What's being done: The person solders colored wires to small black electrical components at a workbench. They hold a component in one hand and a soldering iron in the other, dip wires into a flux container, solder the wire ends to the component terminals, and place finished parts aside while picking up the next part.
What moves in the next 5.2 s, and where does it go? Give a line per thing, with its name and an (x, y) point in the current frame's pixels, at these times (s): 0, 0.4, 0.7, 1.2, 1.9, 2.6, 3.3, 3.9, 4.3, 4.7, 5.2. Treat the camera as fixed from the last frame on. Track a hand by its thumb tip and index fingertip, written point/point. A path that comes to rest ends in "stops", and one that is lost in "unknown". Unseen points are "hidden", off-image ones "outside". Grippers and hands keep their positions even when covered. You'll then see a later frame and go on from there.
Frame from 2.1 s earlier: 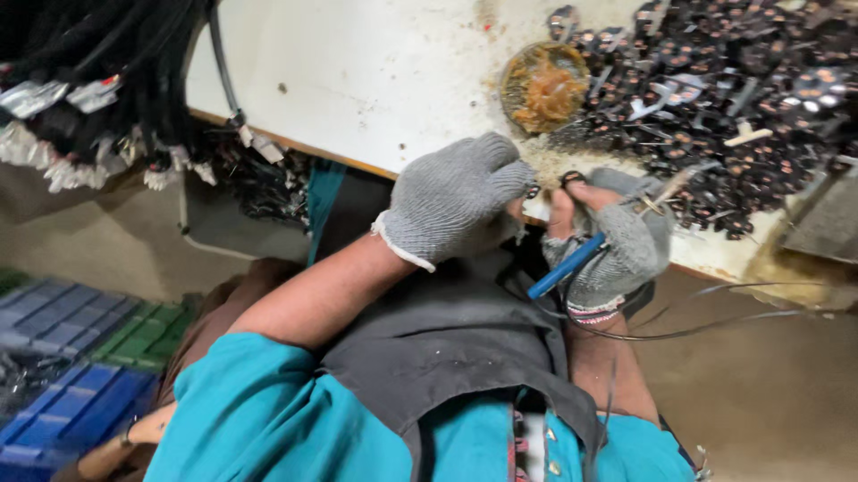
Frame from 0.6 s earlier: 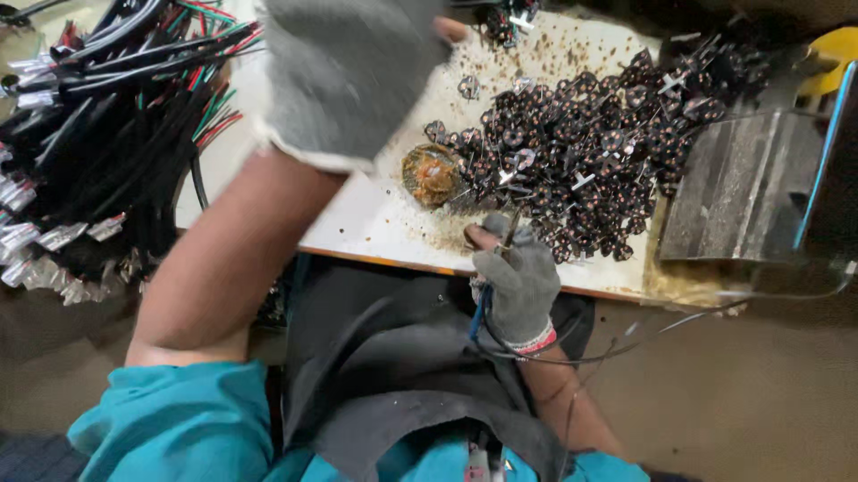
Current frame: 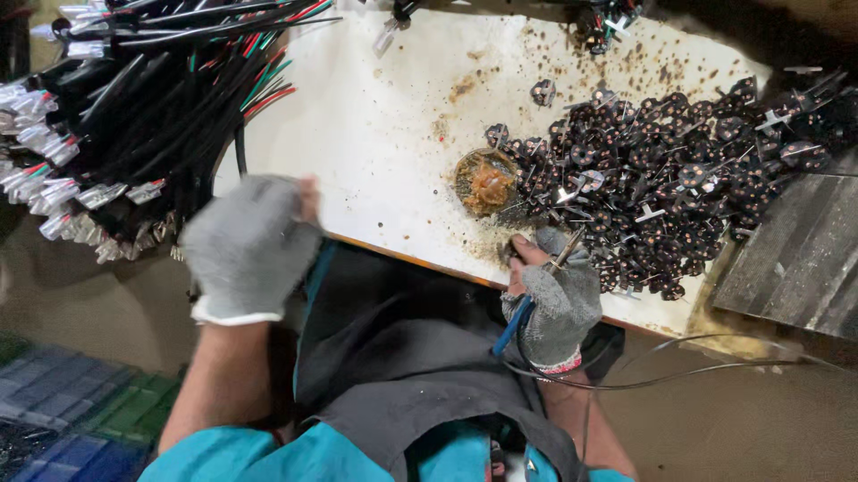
blue-handled soldering iron: (536, 291) (531, 293) (531, 291) (554, 315) (543, 360) (548, 324) (562, 317) (543, 291) (521, 297) (540, 331) (525, 335)
black cable with colored wires: (241, 147) (252, 142) (315, 187) (387, 254) (456, 309) (451, 301) (409, 253) (417, 189) (411, 247) (452, 264) (456, 266)
small round black component: (511, 249) (504, 250) (502, 249) (497, 254) (497, 254) (497, 254) (497, 254) (499, 251) (490, 258) stops
left hand: (315, 200)/(302, 205) (274, 176)/(242, 164) (324, 210)/(289, 171) (379, 263)/(380, 255) (462, 325)/(482, 287) (461, 316)/(463, 304) (440, 240)/(424, 242) (448, 190)/(434, 187) (439, 259)/(435, 251) (463, 272)/(468, 265) (463, 274)/(465, 262)
right hand: (513, 258)/(518, 266) (500, 258)/(515, 269) (499, 257)/(515, 266) (484, 288)/(510, 269) (477, 324)/(483, 321) (481, 306)/(488, 303) (509, 283)/(516, 281) (504, 260)/(522, 252) (484, 272)/(504, 265) (509, 334)/(527, 291) (507, 323)/(509, 304)

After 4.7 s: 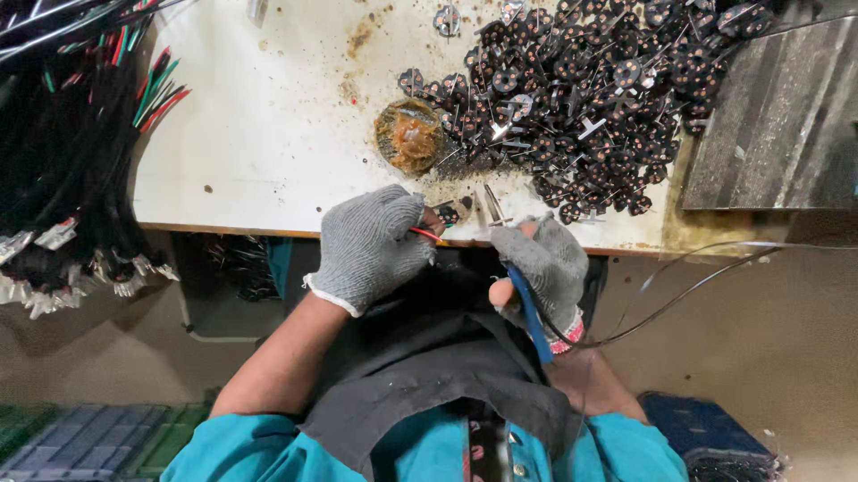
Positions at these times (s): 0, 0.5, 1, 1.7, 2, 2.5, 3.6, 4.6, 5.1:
blue-handled soldering iron: (516, 274) (506, 282) (493, 282) (505, 284) (504, 286) (497, 288) (523, 228) (505, 237) (532, 246)
small round black component: (448, 214) (446, 215) (447, 213) (448, 212) (449, 213) (449, 213) (450, 214) (447, 213) (445, 190)
right hand: (484, 285)/(496, 237) (485, 275)/(482, 256) (481, 273)/(478, 264) (487, 279)/(477, 265) (484, 280)/(478, 264) (477, 279)/(482, 280) (484, 228)/(500, 208) (468, 223)/(466, 214) (466, 250)/(476, 231)

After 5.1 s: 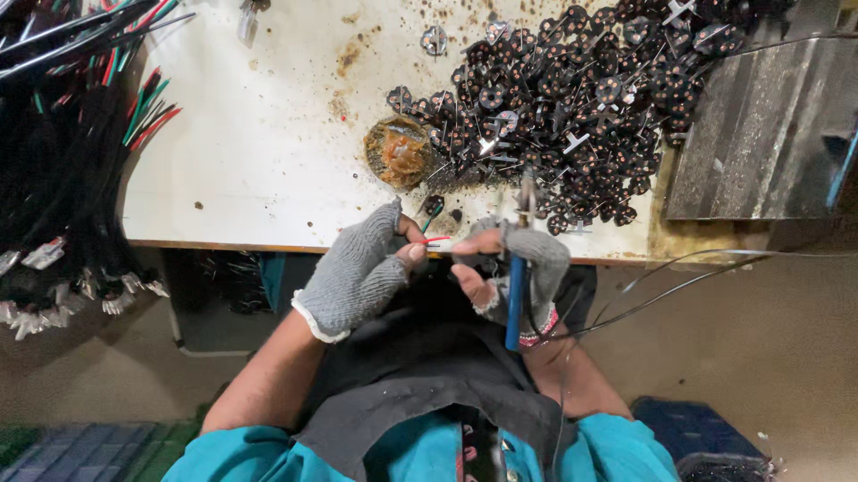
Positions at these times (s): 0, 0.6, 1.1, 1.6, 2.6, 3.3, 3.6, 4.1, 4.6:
blue-handled soldering iron: (519, 260) (515, 252) (519, 252) (512, 243) (507, 240) (516, 266) (484, 261) (482, 252) (477, 254)
black cable with colored wires: (421, 238) (430, 253) (419, 253) (326, 167) (341, 157) (413, 283) (404, 282) (390, 241) (408, 245)
small round black component: (433, 205) (450, 219) (436, 204) (316, 102) (342, 98) (459, 251) (431, 291) (421, 236) (427, 235)
left hand: (422, 249)/(413, 248) (420, 267)/(419, 262) (444, 267)/(432, 257) (360, 169)/(337, 176) (367, 157)/(352, 157) (428, 310)/(417, 299) (421, 295)/(408, 286) (410, 249)/(397, 244) (420, 252)/(410, 238)
right hand: (454, 265)/(464, 245) (453, 251)/(462, 250) (452, 259)/(469, 254) (454, 229)/(465, 222) (453, 228)/(463, 224) (450, 260)/(462, 240) (453, 252)/(445, 232) (415, 262)/(442, 219) (431, 251)/(440, 237)

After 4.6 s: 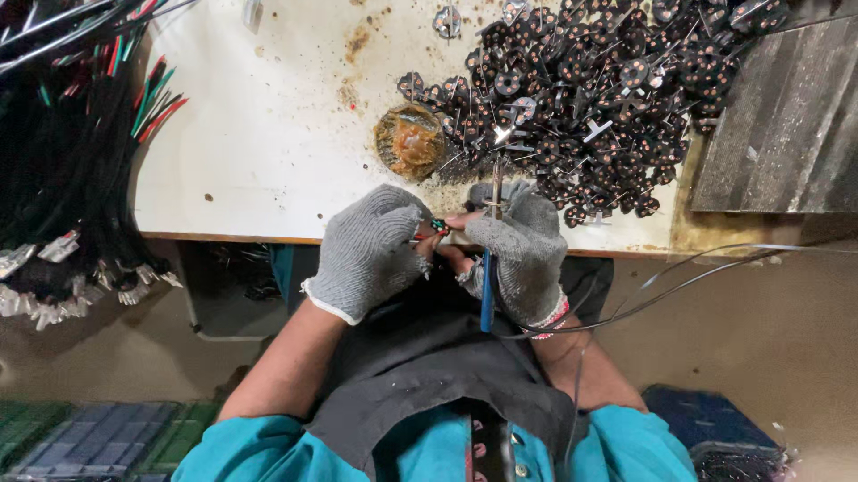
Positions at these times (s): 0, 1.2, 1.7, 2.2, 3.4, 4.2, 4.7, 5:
blue-handled soldering iron: (491, 246) (505, 285) (500, 292) (501, 290) (499, 295) (646, 260) (529, 255) (510, 243)
black cable with colored wires: (420, 237) (432, 223) (433, 224) (437, 224) (436, 227) hidden hidden hidden
small round black component: hidden hidden hidden hidden hidden (579, 215) (481, 230) (468, 220)
right hand: (443, 243)/(453, 229) (480, 280)/(483, 268) (469, 269)/(485, 294) (478, 279)/(479, 274) (482, 280)/(479, 284) (591, 223)/(606, 217) (490, 238)/(488, 228) (472, 227)/(472, 217)

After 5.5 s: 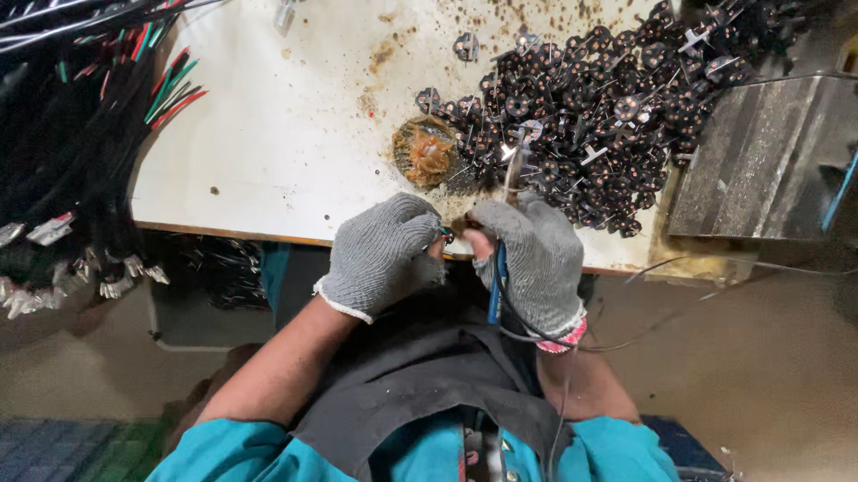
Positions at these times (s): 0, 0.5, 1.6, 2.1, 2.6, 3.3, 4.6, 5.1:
blue-handled soldering iron: (504, 238) (484, 275) (501, 272) (501, 266) (493, 256) (492, 259) (527, 310) (525, 290)
black cable with colored wires: hidden hidden (439, 243) (376, 274) hidden hidden hidden hidden
black cable with colored wires: hidden hidden hidden hidden hidden (126, 157) (439, 300) (421, 284)
small round black component: (446, 234) (442, 238) (460, 247) (458, 247) hidden hidden hidden hidden
small round black component: (473, 226) (465, 242) (472, 222) (472, 222) (465, 222) (455, 222) stops
left hand: (437, 243)/(433, 235) (434, 244)/(430, 234) (442, 250)/(433, 235) (367, 290)/(374, 251) unknown
right hand: (473, 231)/(479, 217) (457, 280)/(456, 249) (453, 256)/(463, 237) (449, 259)/(471, 244) (475, 252)/(471, 243) (456, 236)/(474, 239) (458, 308)/(464, 298) (456, 293)/(469, 283)

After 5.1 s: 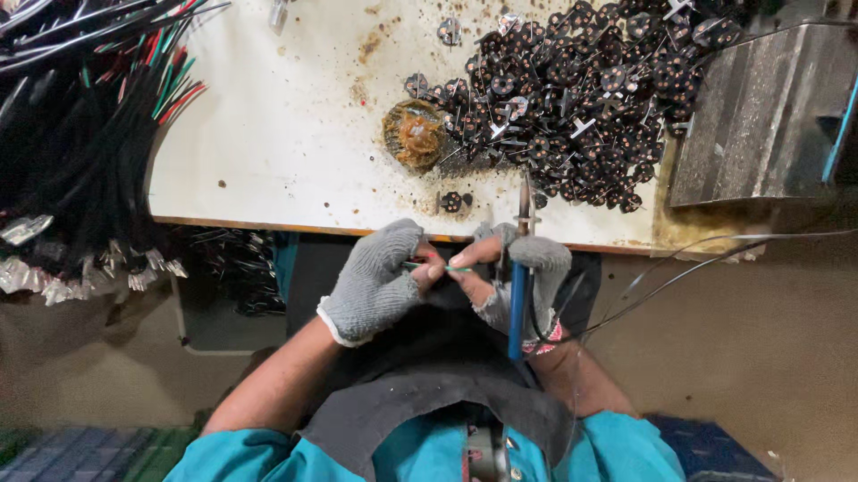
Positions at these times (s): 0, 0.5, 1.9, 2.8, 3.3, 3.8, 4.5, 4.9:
blue-handled soldering iron: (520, 264) (527, 238) (528, 241) (514, 244) (507, 228) (494, 226) (519, 235) (506, 259)
black cable with colored wires: (418, 264) (422, 240) (434, 246) (420, 262) (353, 143) (366, 144) (424, 224) (428, 223)
left hand: (439, 271)/(433, 263) (437, 243)/(432, 236) (445, 255)/(443, 243) (445, 259)/(433, 251) (383, 146)/(368, 144) (389, 147)/(374, 144) (427, 233)/(426, 223) (429, 228)/(429, 217)
right hand: (452, 270)/(465, 259) (460, 237)/(471, 235) (468, 248)/(508, 225) (454, 250)/(467, 242) (464, 208)/(474, 201) (462, 215)/(465, 199) (469, 262)/(477, 224) (473, 269)/(491, 239)

